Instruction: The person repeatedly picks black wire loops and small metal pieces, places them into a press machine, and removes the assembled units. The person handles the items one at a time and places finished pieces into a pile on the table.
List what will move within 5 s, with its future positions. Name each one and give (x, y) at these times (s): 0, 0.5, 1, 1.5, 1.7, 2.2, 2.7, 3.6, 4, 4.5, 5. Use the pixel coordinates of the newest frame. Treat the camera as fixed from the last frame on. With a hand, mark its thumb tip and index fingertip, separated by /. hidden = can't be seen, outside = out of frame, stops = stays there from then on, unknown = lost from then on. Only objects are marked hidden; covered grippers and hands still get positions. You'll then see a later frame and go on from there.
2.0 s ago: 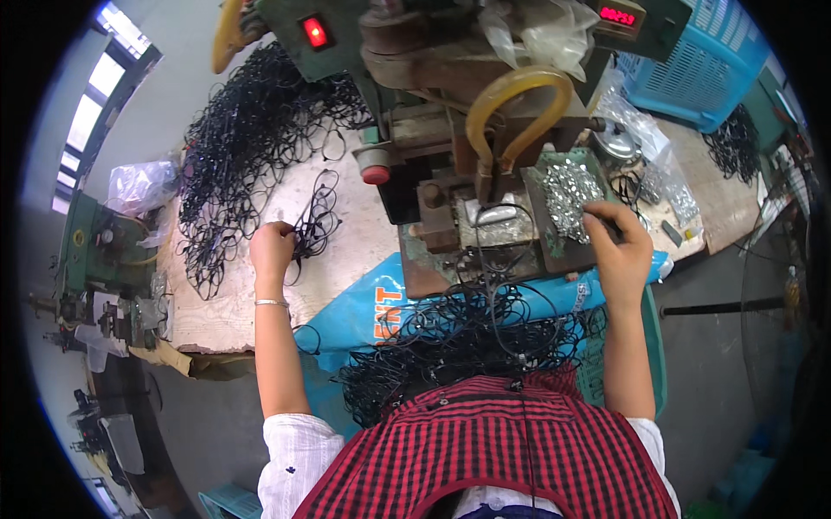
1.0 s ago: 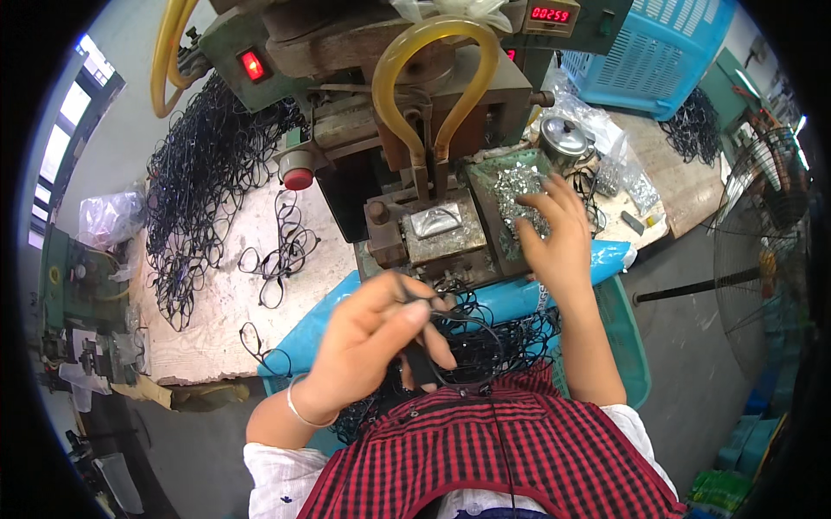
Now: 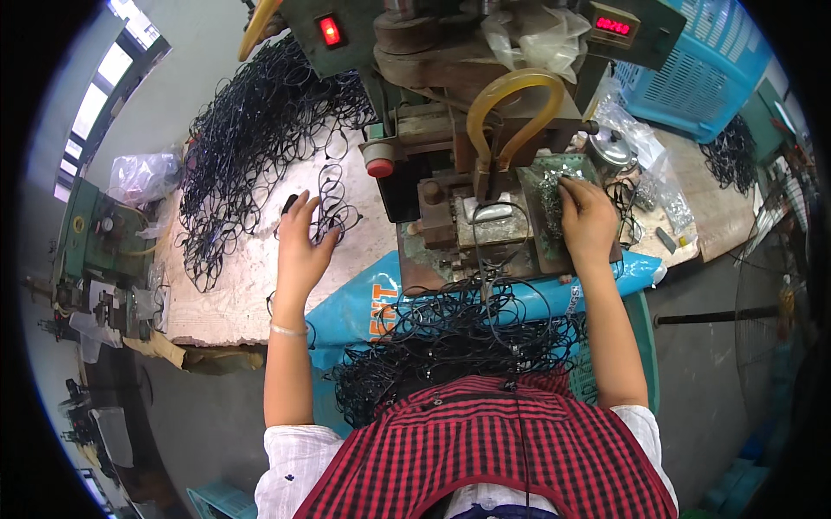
black eyeglass frame: (318, 221) (315, 216) (323, 144) (488, 285) (497, 267) (499, 274) (499, 274) (499, 274) hidden hidden hidden
black eyeglass frame: hidden hidden hidden hidden (341, 264) (341, 264) (299, 250) (337, 167) (512, 255) (497, 270) (497, 270)
tangled bunch of black eyeglass frames: (448, 340) (448, 340) (448, 340) (448, 340) (448, 340) (448, 340) (448, 340) (448, 340) (448, 340) (466, 336) (447, 349)
left hand: (330, 230)/(318, 204) (306, 215)/(308, 214) (348, 157)/(351, 137) (482, 266)/(502, 286) (490, 249)/(515, 272) (409, 281)/(413, 273) (301, 249)/(297, 255) (334, 200)/(310, 185) (487, 285)/(488, 290) (466, 341)/(438, 286) (336, 315)/(346, 305)
right hand: (567, 192)/(568, 186) (543, 204)/(545, 187) (486, 199)/(501, 153) (564, 218)/(572, 205) (574, 205)/(580, 199) (573, 208)/(575, 202) (554, 220)/(560, 199) (507, 215)/(528, 168) (572, 210)/(579, 204) (577, 201)/(578, 193) (581, 228)/(581, 217)

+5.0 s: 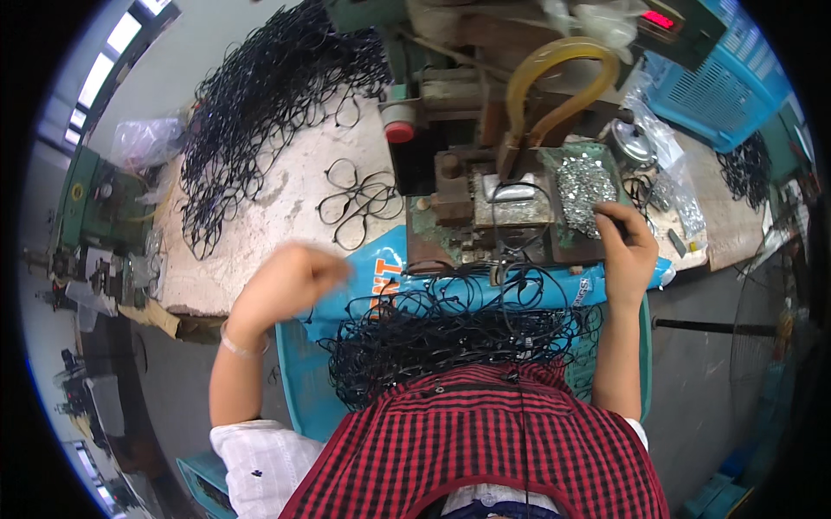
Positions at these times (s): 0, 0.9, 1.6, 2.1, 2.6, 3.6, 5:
black eyeglass frame: (353, 186) (317, 62) (497, 268) (503, 250) (506, 250) hidden hidden
black eyeglass frame: (360, 218) (360, 218) (360, 218) (360, 218) (360, 218) (317, 85) (273, 108)
tangled bunch of black eyeglass frames: (448, 337) (448, 337) (448, 337) (448, 337) (444, 357) (479, 341) (479, 341)
left hand: (333, 292)/(344, 281) (334, 99)/(350, 80) (490, 254)/(518, 276) (487, 248)/(519, 259) (342, 408)/(342, 391) (349, 103)/(350, 78) (317, 123)/(327, 98)
right hand: (597, 218)/(597, 207) (504, 179)/(523, 136) (588, 209)/(597, 204) (594, 186)/(596, 176) (582, 195)/(584, 186) (494, 177)/(517, 126) (498, 182)/(513, 141)

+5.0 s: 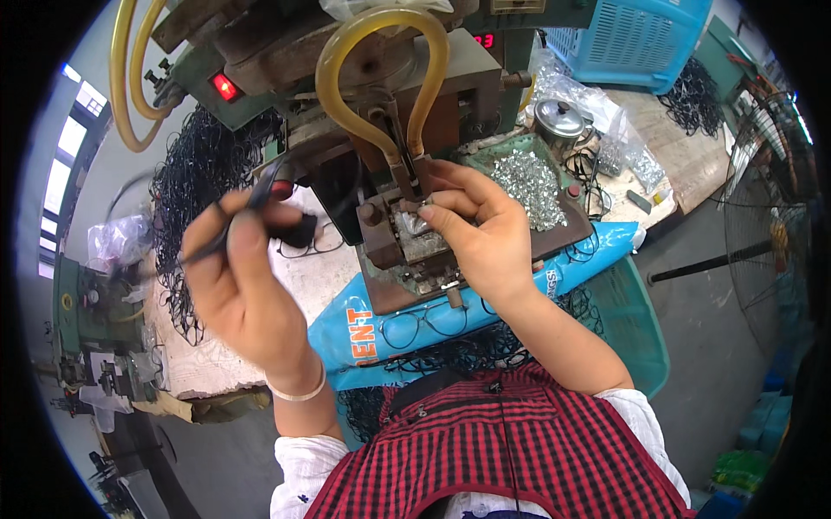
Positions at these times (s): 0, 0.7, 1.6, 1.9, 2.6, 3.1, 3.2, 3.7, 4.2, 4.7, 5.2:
black eyeglass frame: (201, 214) (412, 320) (489, 258) (489, 258) (447, 282) hidden hidden hidden hidden hidden hidden
black eyeglass frame: (312, 241) (312, 241) (312, 241) (313, 241) (255, 245) (253, 150) (252, 151) (456, 271) (447, 280) stops
black eyeglass frame: hidden hidden hidden hidden hidden hidden hidden hidden hidden (236, 218) (267, 241)
left hand: (233, 222)/(237, 196) (380, 282)/(411, 273) (305, 292)/(305, 288) (307, 266)/(308, 247) (248, 266)/(232, 250) (277, 199)/(258, 189) (282, 201)/(258, 187) (445, 299)/(446, 296) (423, 305)/(429, 290) (244, 230)/(244, 217) (260, 251)/(263, 248)
right hand: (424, 212)/(431, 167) (489, 199)/(485, 166) (525, 179)/(531, 170) (504, 171)/(504, 164) (438, 203)/(453, 149) (431, 204)/(447, 144) (439, 215)/(434, 153) (531, 197)/(539, 187) (523, 173)/(522, 166) (545, 195)/(546, 186) (438, 208)/(452, 154)

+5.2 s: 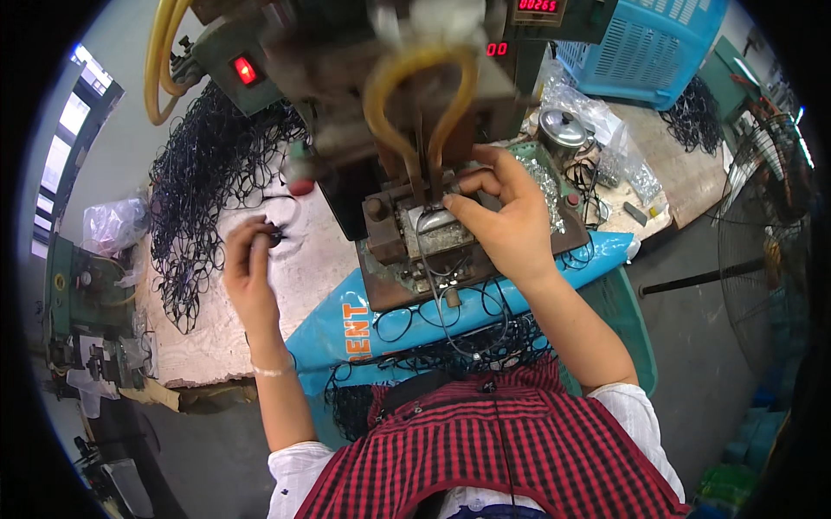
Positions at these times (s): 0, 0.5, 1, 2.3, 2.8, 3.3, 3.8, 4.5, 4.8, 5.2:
black eyeglass frame: (270, 228) (294, 166) (469, 261) (457, 279) hidden hidden hidden hidden hidden hidden
black eyeglass frame: hidden hidden hidden (285, 246) (279, 181) (466, 260) (465, 277) (465, 277) (463, 275) hidden
left hand: (263, 237)/(266, 235) (278, 197)/(281, 187) (445, 290)/(450, 293) (287, 254)/(280, 252) (290, 216)/(269, 208) (448, 299)/(448, 293) (364, 295)/(366, 289) (344, 262)/(346, 267) (277, 228)/(275, 218) (370, 277)/(368, 268)
right hand: (447, 206)/(463, 155) (449, 218)/(454, 163) (539, 191)/(545, 185) (452, 198)/(462, 166) (449, 221)/(456, 169) (531, 198)/(538, 191) (538, 190)/(538, 183) (454, 195)/(459, 157) (443, 199)/(457, 146) (505, 220)/(507, 183)

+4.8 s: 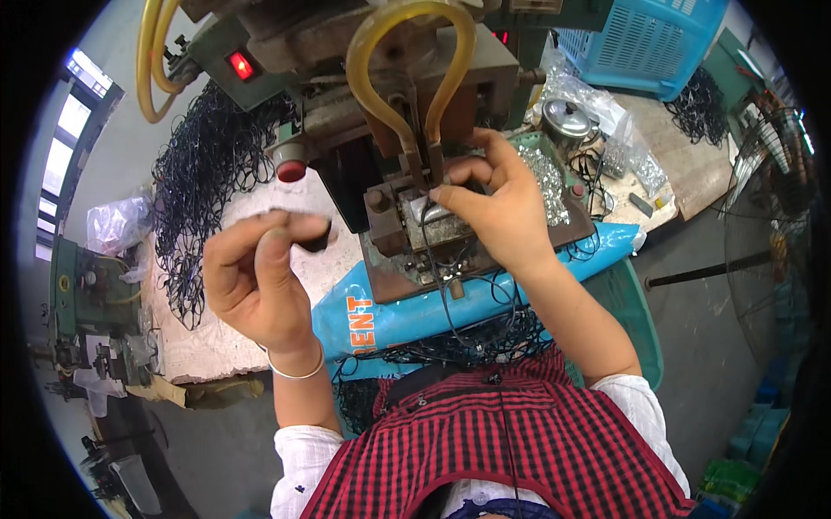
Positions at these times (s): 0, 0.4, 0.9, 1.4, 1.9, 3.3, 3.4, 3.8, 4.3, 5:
large heap of black eyeglass frames: (205, 175) (205, 175) (205, 175) (232, 164) (276, 137) (229, 185) stops
left hand: (271, 228)/(269, 218) (366, 273)/(364, 264) (157, 277)/(146, 276) (146, 191)/(159, 194) (218, 148)/(222, 161) (327, 258)/(306, 247) (310, 245)/(296, 235) (246, 236)/(244, 235) (450, 311)/(462, 302) (231, 253)/(230, 257)
right hand: (439, 192)/(452, 138) (503, 212)/(505, 175) (184, 199)/(175, 200) (215, 76)/(233, 59) (305, 53)/(318, 43) (485, 304)/(478, 297) (536, 286)/(528, 280) (553, 223)/(561, 209) (542, 188)/(542, 182) (575, 194)/(573, 184)

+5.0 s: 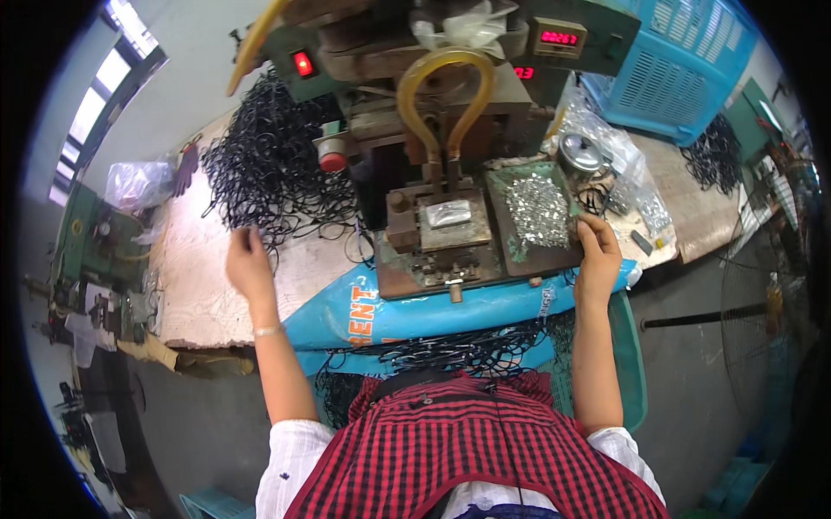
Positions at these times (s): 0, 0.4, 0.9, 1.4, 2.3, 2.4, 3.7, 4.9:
black eyeglass frame: (249, 234) (466, 268) (468, 270) (413, 303) (413, 303) (413, 303) hidden hidden
black eyeglass frame: hidden hidden (323, 253) (340, 243) (304, 151) (303, 152) (479, 266) hidden
black eyeglass frame: hidden hidden hidden hidden hidden hidden (291, 270) (420, 246)
left hand: (253, 227)/(251, 232) (454, 288)/(445, 286) (452, 290)/(450, 285) (331, 243)/(328, 236) (333, 174)/(327, 151) (331, 178)/(327, 155) (299, 256)/(287, 258) (403, 273)/(384, 275)
right hand: (580, 224)/(580, 215) (541, 203)/(541, 192) (518, 197)/(514, 184) (518, 207)/(519, 198) (446, 210)/(466, 163) (448, 215)/(468, 166) (528, 198)/(530, 189) (520, 217)/(531, 198)

